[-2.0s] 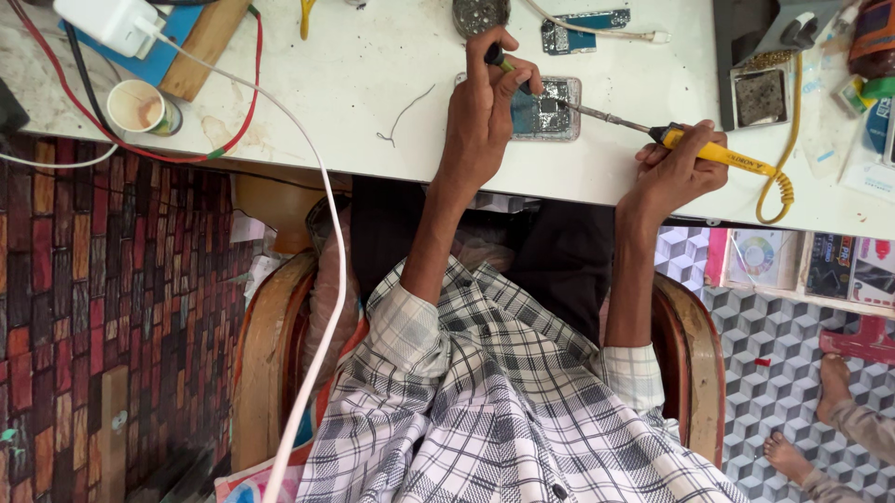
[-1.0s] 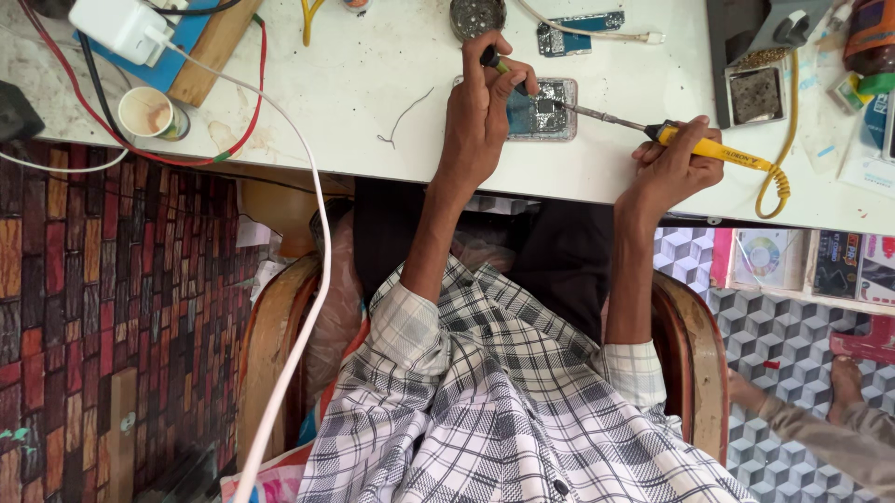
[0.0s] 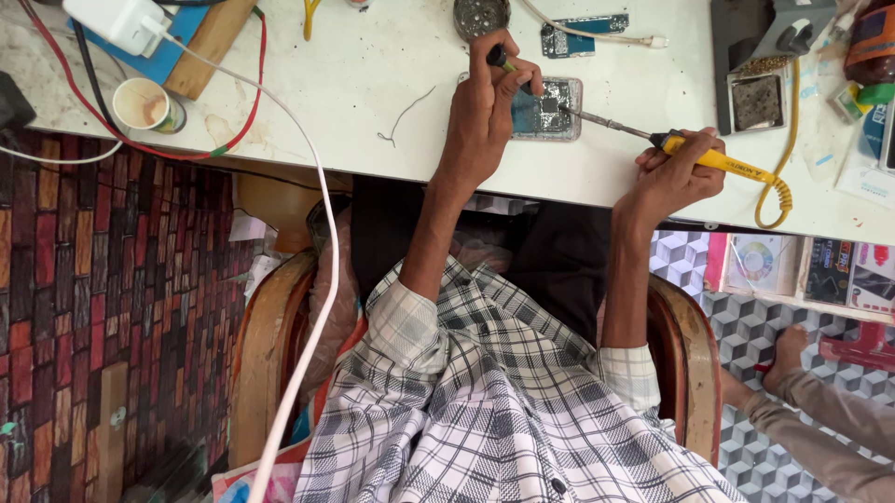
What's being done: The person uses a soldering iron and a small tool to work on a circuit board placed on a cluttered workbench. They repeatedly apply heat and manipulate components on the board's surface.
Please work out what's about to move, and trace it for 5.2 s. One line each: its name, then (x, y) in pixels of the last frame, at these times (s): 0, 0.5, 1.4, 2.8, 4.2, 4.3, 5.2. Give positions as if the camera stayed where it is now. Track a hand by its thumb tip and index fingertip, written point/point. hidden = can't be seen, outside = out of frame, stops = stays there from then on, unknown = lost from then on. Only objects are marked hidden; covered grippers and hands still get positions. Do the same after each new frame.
yellow soldering iron: (673, 144) (671, 144) (670, 144) (673, 144) (679, 160) stops
right hand: (714, 132)/(679, 145) (711, 129)/(675, 144) (712, 129)/(675, 146) (715, 127)/(676, 140) (727, 151)/(689, 157) stops

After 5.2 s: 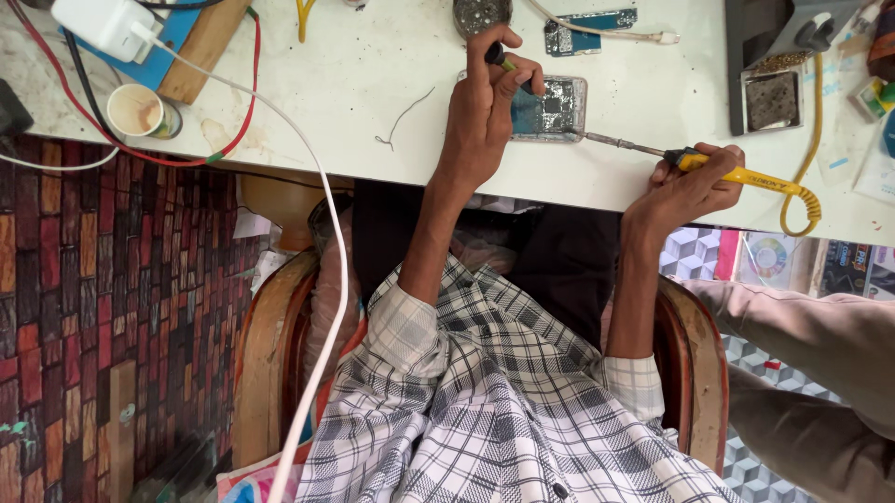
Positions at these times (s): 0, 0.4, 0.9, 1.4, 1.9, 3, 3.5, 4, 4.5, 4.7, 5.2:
yellow soldering iron: (689, 161) (695, 157) (697, 158) (705, 140) (724, 120) (701, 114) (696, 110) (693, 114) (701, 110) (697, 107) (691, 99)
small black and green screwdriver: (509, 67) (510, 59) (509, 63) (518, 65) (530, 41) (523, 31) (520, 32) (523, 39) stops
left hand: (521, 69)/(517, 34) (518, 59)/(513, 33) (525, 58)/(518, 32) (531, 65)/(525, 39) (542, 44)/(539, 16) (543, 24)/outside (540, 25)/outside (541, 34)/outside (547, 38)/(542, 3) (545, 40)/(543, 1) (543, 39)/outside
right hand: (742, 155)/(703, 158) (746, 152)/(707, 154) (752, 148)/(710, 154) (748, 143)/(708, 132) (748, 114)/(724, 124) (732, 99)/(711, 111) (732, 94)/(706, 109) (726, 96)/(703, 114) (731, 93)/(709, 110) (731, 88)/(711, 104) (720, 79)/(700, 98)

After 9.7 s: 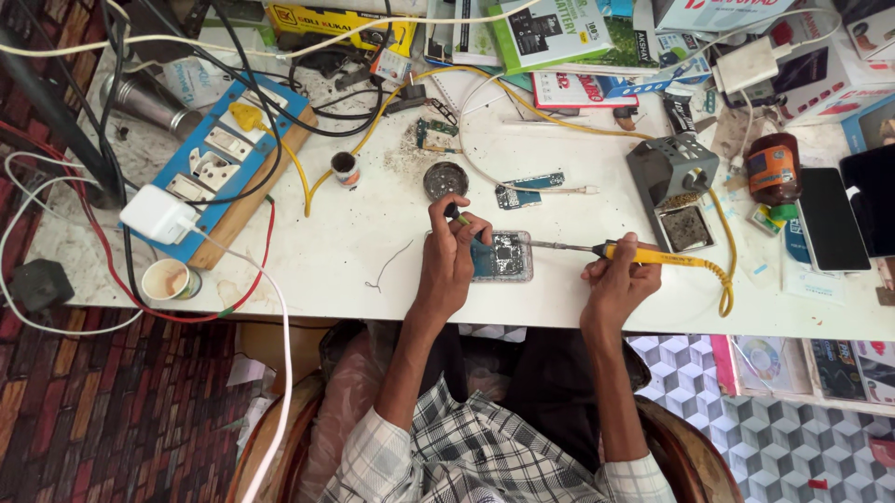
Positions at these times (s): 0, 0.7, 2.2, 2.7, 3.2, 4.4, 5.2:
yellow soldering iron: (611, 251) (609, 250) (619, 262) (617, 262) (622, 271) (627, 274) (655, 263)
small black and green screwdriver: (463, 219) (466, 221) (468, 222) (467, 220) (465, 221) (463, 222) (412, 180)
left hand: (474, 217)/(467, 200) (477, 219)/(469, 201) (480, 220)/(473, 202) (478, 218)/(470, 201) (474, 217)/(469, 199) (474, 218)/(466, 199) (432, 178)/(426, 170)
right hand: (634, 235)/(622, 250) (629, 233)/(617, 248) (642, 244)/(628, 264) (640, 244)/(628, 264) (651, 253)/(633, 268) (658, 257)/(641, 270) (683, 248)/(658, 269)

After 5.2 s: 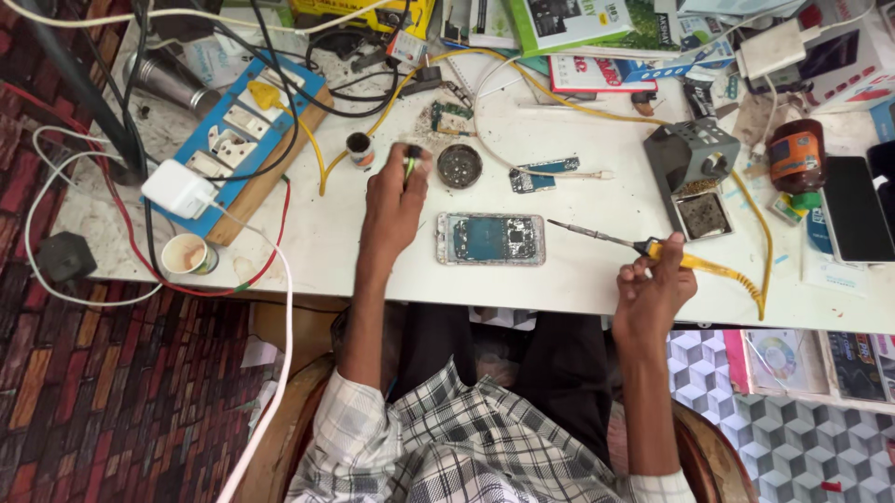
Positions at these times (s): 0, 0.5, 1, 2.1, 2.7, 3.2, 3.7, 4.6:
yellow soldering iron: (653, 250) (667, 250) (648, 259) (654, 269) (648, 282) (637, 276) (642, 276) (658, 269)
small black and green screwdriver: (410, 165) (425, 161) (473, 237) (492, 283) (488, 287) (479, 289) (491, 295) (516, 303)
small round metal tin: (459, 166) (452, 161) (524, 212) (539, 251) (524, 241) (517, 235) (522, 242) (536, 241)
left hand: (430, 163)/(424, 155) (464, 196)/(437, 146) (538, 248)/(512, 180) (545, 283)/(534, 223) (521, 267)/(519, 225) (502, 260)/(507, 223) (504, 264)/(511, 226) (525, 266)/(531, 235)
right hand: (681, 235)/(657, 256) (693, 240)/(676, 270) (681, 251)/(655, 259) (694, 264)/(673, 266) (682, 266)/(670, 278) (658, 274)/(654, 273) (677, 268)/(656, 272) (695, 270)/(672, 270)

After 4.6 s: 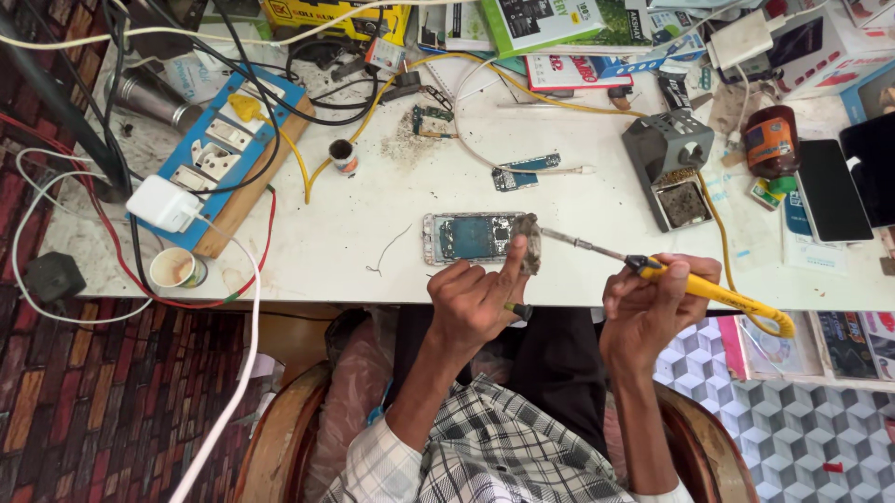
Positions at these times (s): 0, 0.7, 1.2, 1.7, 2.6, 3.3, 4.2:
yellow soldering iron: (652, 268) (658, 282) (634, 295) (629, 255) (620, 250) stops
small black and green screwdriver: (510, 306) (505, 315) (485, 315) (475, 266) (459, 188) (447, 206) (452, 204)
small round metal tin: (527, 243) (525, 254) (502, 251) (447, 179) stops
left hand: (520, 269)/(522, 238) (511, 278)/(516, 250) (478, 269)/(496, 248) (469, 197)/(424, 157) (463, 194)/(477, 189) (436, 199)/(453, 196) (451, 198)/(469, 196)
right hand: (688, 267)/(666, 269) (694, 277)/(669, 279) (671, 276)/(647, 282) (664, 251)/(636, 248) (645, 235)/(629, 245) stops

